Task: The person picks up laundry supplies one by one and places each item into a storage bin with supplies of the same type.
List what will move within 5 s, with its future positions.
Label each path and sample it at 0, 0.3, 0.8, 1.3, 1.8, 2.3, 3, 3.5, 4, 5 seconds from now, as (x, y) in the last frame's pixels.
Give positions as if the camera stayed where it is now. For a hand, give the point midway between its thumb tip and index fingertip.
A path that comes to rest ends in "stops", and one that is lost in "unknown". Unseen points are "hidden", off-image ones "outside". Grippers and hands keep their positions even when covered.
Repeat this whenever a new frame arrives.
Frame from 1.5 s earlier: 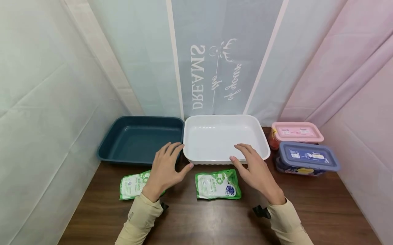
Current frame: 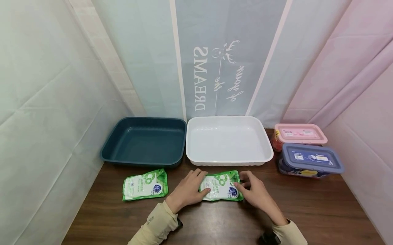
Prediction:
green and white detergent pouch: (221, 186) (220, 185) (220, 191) (220, 190) (218, 184) (213, 177) (200, 169) (189, 164) (178, 155) (166, 144)
left hand: (212, 183) (211, 183) (213, 191) (212, 190) (210, 184) (206, 181) (194, 174) (183, 170) (170, 161) (158, 149)
right hand: (241, 182) (243, 184) (244, 184) (240, 179) (237, 170) (226, 173) (210, 172) (202, 167) (191, 162) (177, 151)

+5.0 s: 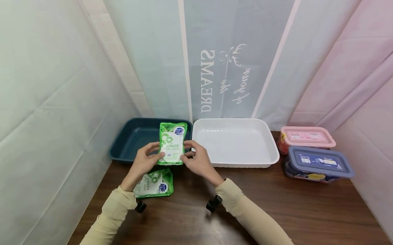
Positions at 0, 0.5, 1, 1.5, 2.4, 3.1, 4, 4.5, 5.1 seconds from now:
left hand: (164, 149) (161, 145) (161, 144) (162, 145) (163, 148) (164, 146) (155, 150) (148, 163) (139, 182)
right hand: (183, 151) (179, 146) (176, 146) (177, 147) (174, 156) (174, 153) (160, 167) (160, 189) (164, 195)

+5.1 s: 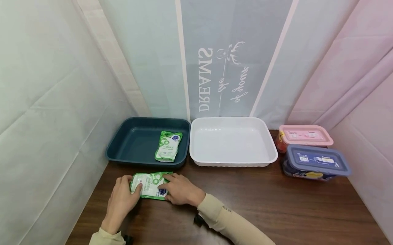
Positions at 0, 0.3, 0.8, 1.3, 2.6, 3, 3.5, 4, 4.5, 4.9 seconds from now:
green and white detergent pouch: (151, 186) (152, 187) (156, 190) (161, 194) (166, 202) (164, 200) (159, 194) (154, 181) (149, 165) (145, 152)
left hand: (137, 183) (137, 189) (146, 185) (153, 192) (157, 208) (157, 206) (154, 197) (148, 185) (143, 168) (137, 155)
right hand: (163, 196) (163, 198) (168, 202) (175, 198) (181, 193) (177, 194) (173, 192) (166, 186) (162, 169) (156, 156)

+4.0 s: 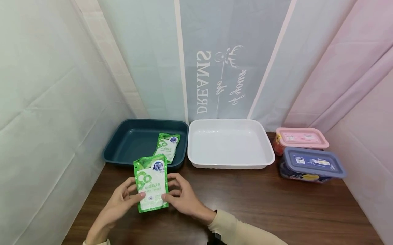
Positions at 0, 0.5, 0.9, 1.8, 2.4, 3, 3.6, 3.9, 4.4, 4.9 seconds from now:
green and white detergent pouch: (152, 183) (147, 167) (142, 154) (138, 138) (138, 141) (138, 145) stops
left hand: (145, 187) (140, 170) (135, 156) (129, 139) (130, 143) (129, 146) (130, 147) (131, 145) (143, 142) (171, 142)
right hand: (163, 188) (159, 171) (154, 158) (147, 147) (147, 151) (144, 152) (146, 152) (146, 150) (157, 147) (190, 148)

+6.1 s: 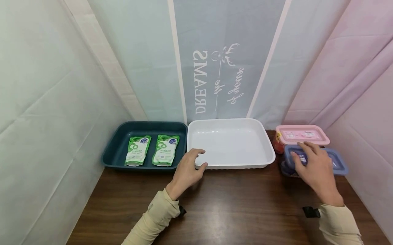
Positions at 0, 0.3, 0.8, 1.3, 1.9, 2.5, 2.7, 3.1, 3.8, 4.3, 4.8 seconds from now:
blue laundry pod box: (314, 163) (314, 163) (314, 165) (309, 170) (295, 176) (265, 181) (256, 182) (250, 183) (244, 184) (237, 184) (232, 183)
left hand: (209, 159) (215, 162) (230, 169) (233, 171) (238, 174) (240, 174) (237, 174) (231, 175) (222, 176) (215, 179) (209, 180)
right hand: (301, 149) (310, 154) (310, 158) (306, 164) (288, 169) (258, 178) (251, 180) (261, 177) (271, 182) (266, 186) (263, 184)

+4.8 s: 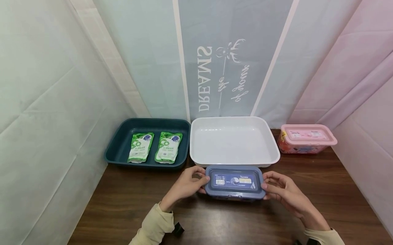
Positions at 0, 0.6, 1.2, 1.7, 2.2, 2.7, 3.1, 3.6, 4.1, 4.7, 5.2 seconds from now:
blue laundry pod box: (235, 182) (233, 170) (232, 153) (231, 139) (230, 126) (230, 118) (229, 118) (227, 122) (227, 126) stops
left hand: (211, 178) (207, 169) (205, 154) (202, 140) (203, 127) (206, 121) (208, 121) (209, 125) (209, 129) stops
right hand: (266, 184) (268, 169) (268, 152) (266, 140) (263, 125) (262, 116) (257, 115) (253, 121) (251, 125) stops

